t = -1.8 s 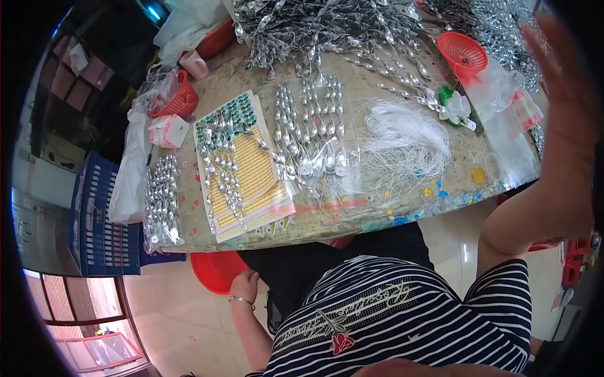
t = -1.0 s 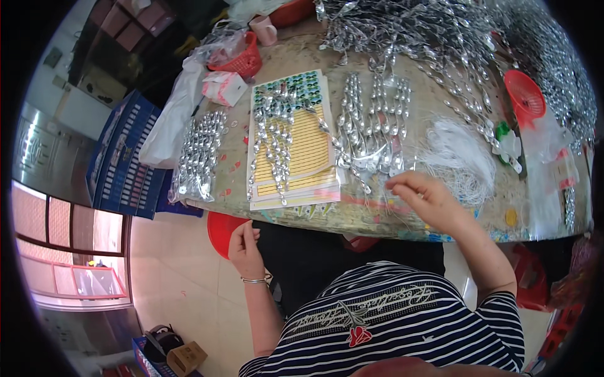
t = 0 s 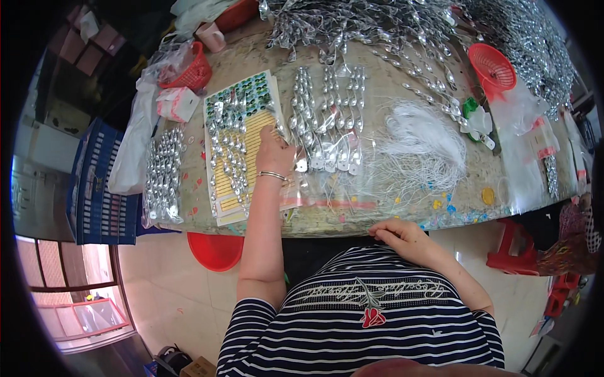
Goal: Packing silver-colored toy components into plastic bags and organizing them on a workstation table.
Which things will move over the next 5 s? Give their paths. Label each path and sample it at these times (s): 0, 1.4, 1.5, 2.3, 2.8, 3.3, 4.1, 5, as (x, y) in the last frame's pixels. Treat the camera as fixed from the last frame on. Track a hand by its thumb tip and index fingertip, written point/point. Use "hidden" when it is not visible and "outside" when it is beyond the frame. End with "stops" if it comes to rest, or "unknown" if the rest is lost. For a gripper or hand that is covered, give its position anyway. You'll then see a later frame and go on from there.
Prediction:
silver spiral rod: (280, 136) (247, 129) (247, 131) (255, 138) (259, 141) (259, 146) (256, 152) (256, 152)
left hand: (294, 146)/(270, 129) (261, 157)/(252, 140) (261, 161)/(257, 148) (266, 163)/(255, 150) (272, 167)/(260, 153) (270, 162)/(245, 147) (229, 163)/(207, 154) (216, 169)/(214, 161)
right hand: (379, 233)/(373, 230) (366, 220)/(360, 218) stops

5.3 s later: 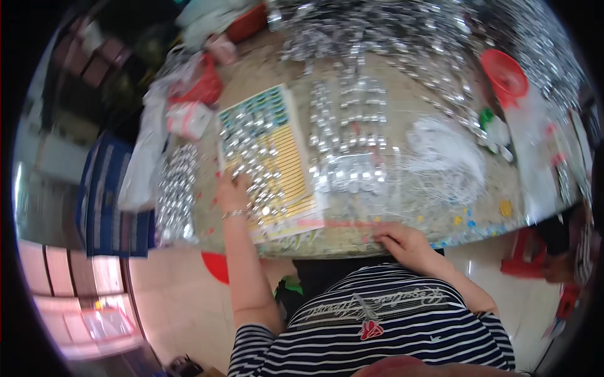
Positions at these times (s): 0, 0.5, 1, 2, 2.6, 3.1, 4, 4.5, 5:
silver spiral rod: (235, 172) (222, 173) hidden hidden hidden hidden hidden hidden hidden
silver spiral rod: hidden (462, 115) (440, 112) (454, 150) stops
left hand: (242, 176)/(236, 171) (228, 174)/(218, 166) (300, 199)/(298, 189) (360, 226)/(365, 219) (361, 229)/(367, 218) (363, 225)/(367, 216) stops
right hand: (383, 239)/(377, 235) (415, 200)/(408, 192) (444, 104)/(450, 94) (416, 33)/(427, 0) (413, 13)/(409, 3) (429, 38)/(427, 34) (424, 91)/(432, 73) (423, 64)/(432, 53) (422, 103)/(423, 76)

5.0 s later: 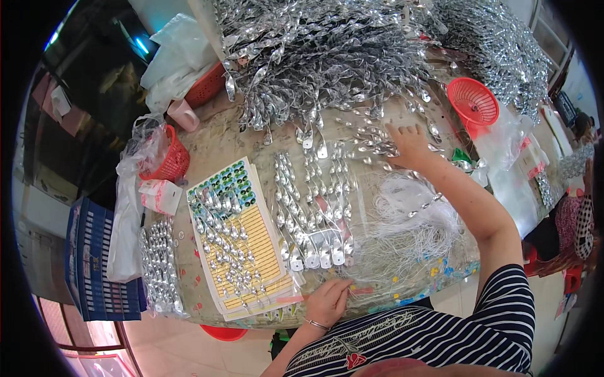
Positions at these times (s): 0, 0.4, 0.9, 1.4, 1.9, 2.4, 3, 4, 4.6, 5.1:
silver spiral rod: hidden hidden hidden hidden hidden hidden (386, 172) (409, 245) (298, 281) (342, 262)
bunch of silver spiral rods: hidden (360, 64) (359, 78) (361, 84) (352, 85) (397, 124) (400, 135) stops
left hand: (345, 289)/(349, 281) (348, 291)/(353, 280) (350, 293)/(355, 281) (350, 295)/(356, 282) (348, 291)/(353, 282) (346, 287)/(350, 281) (347, 287)/(351, 281) (345, 287)/(362, 270) (252, 267)/(266, 246) (337, 263)/(348, 266)
right hand: (391, 156)/(390, 127) (326, 90)/(320, 56) (339, 106)/(342, 78) (352, 99)/(346, 78) (384, 97)/(376, 76) (446, 162)/(441, 132) (350, 163)/(361, 161) (358, 274)/(350, 264) (391, 249)/(387, 230) (386, 263)/(387, 256)

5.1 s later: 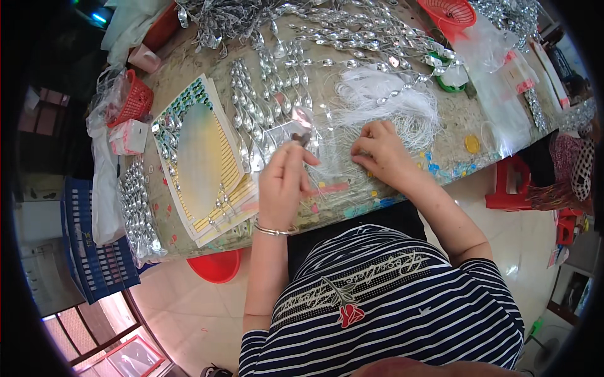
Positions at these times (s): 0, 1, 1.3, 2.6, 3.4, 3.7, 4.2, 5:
silver spiral rod: (299, 146) (310, 171) (308, 164) (302, 154) (304, 159) (283, 161) (299, 170) (303, 171)
white string: (357, 154) (377, 112) (388, 82) (355, 131) (340, 153) (330, 152) (332, 164) (330, 176)
left hand: (293, 147)/(308, 152) (319, 175)/(322, 163) (319, 170)/(320, 157) (331, 153)/(336, 149) (333, 161)/(337, 157) (315, 163)/(319, 159) (326, 169)/(328, 168) (323, 181)/(325, 181)
right hand: (360, 158)/(358, 149) (382, 117)/(384, 114) (397, 93)/(397, 88) (378, 122)/(377, 122) (347, 149)/(346, 148) (344, 149)/(346, 147) (339, 163)/(339, 161) (340, 180)/(336, 175)

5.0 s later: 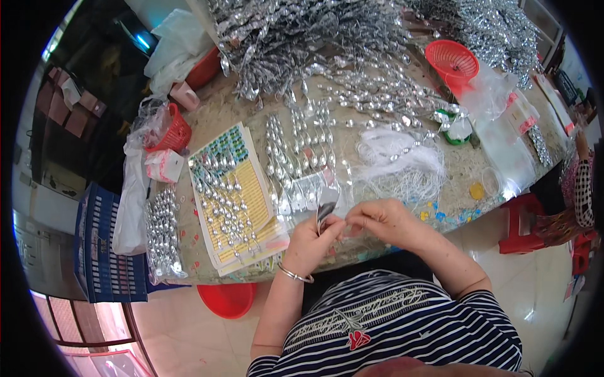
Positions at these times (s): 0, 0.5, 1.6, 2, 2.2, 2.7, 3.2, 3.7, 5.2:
silver spiral rod: (323, 217) (328, 210) (337, 211) (337, 212) (337, 213) (339, 215) (337, 230) hidden (311, 261)
white string: (345, 221) (358, 199) (356, 195) (356, 196) (356, 196) (347, 200) (345, 213) (338, 228) (356, 216)
left hand: (340, 225)/(341, 226) (329, 217)/(337, 211) (345, 224)/(335, 194) (344, 225)/(337, 196) (344, 227)/(338, 198) (341, 228)/(341, 200) (344, 238)/(347, 213) (342, 244)/(347, 229) (336, 233)/(342, 230)
right hand: (354, 225)/(351, 221) (365, 198)/(363, 197) (362, 201)/(364, 197) (363, 199)/(363, 196) (363, 199)/(364, 196) (350, 205)/(352, 197) (350, 216)/(350, 208) (341, 226)/(340, 224) (364, 204)/(364, 205)

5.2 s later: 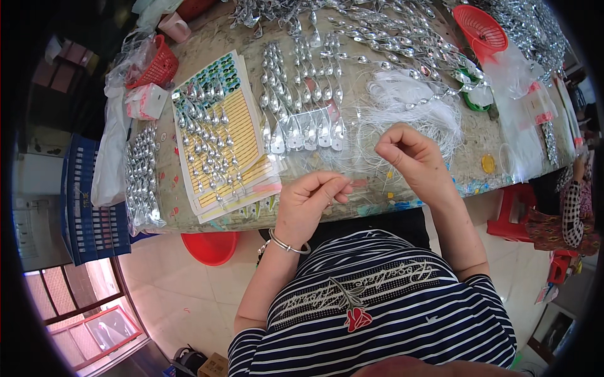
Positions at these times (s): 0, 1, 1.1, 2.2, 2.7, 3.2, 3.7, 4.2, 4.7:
silver spiral rod: (307, 212) (263, 246) stops
white string: (366, 164) (350, 174) (344, 176) (358, 181) (358, 181) stops
left hand: (340, 182)/(346, 178) (343, 184)/(349, 178) (347, 188)/(352, 182) (348, 191)/(350, 183) (348, 189)/(349, 185) (352, 192)/(353, 189) (349, 185)/(354, 177) (349, 187)/(355, 180) (352, 188)/(356, 184)
right hand: (379, 151)/(378, 152) (361, 179)/(354, 173) (357, 179)/(349, 174) (367, 173)/(362, 172) (367, 176)/(361, 174) (361, 180)/(357, 178) stops

